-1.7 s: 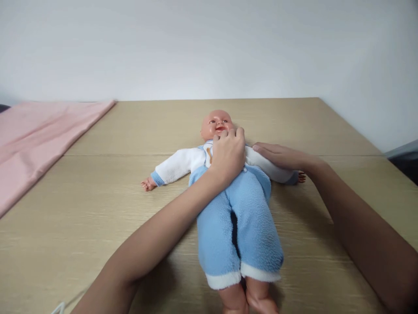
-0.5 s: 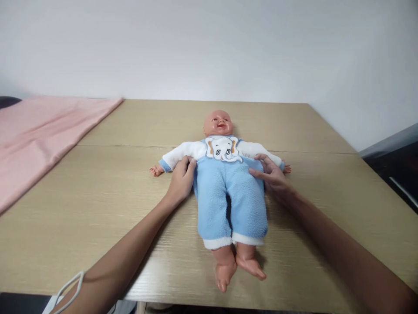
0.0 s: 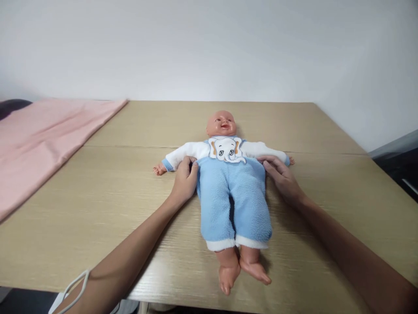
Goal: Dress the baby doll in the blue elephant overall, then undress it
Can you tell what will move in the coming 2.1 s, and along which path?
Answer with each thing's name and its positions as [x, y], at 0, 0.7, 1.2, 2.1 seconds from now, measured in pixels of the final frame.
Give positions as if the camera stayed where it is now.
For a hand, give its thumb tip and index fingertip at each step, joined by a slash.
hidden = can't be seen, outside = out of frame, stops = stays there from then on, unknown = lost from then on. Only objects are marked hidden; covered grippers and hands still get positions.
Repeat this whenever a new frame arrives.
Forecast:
left hand: [196, 162]/[197, 166] [197, 162]/[197, 164] [206, 175]/[207, 174] [238, 157]/[226, 127]
right hand: [260, 162]/[258, 162] [257, 165]/[260, 164] [272, 167]/[274, 155] [234, 137]/[248, 101]

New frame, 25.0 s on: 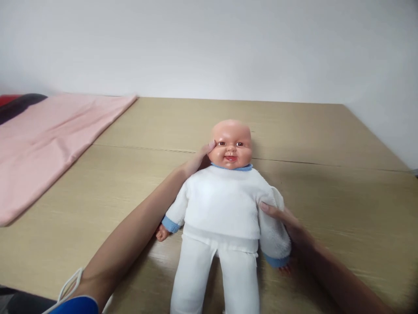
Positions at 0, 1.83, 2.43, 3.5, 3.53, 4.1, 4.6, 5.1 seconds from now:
baby doll in white top: [221, 227] [222, 174] [222, 178] [218, 212] stops
right hand: [256, 198]/[250, 197] [265, 192]/[265, 175] [265, 189]/[271, 176] outside/[262, 302] outside/[262, 302] outside/[266, 312] outside outside

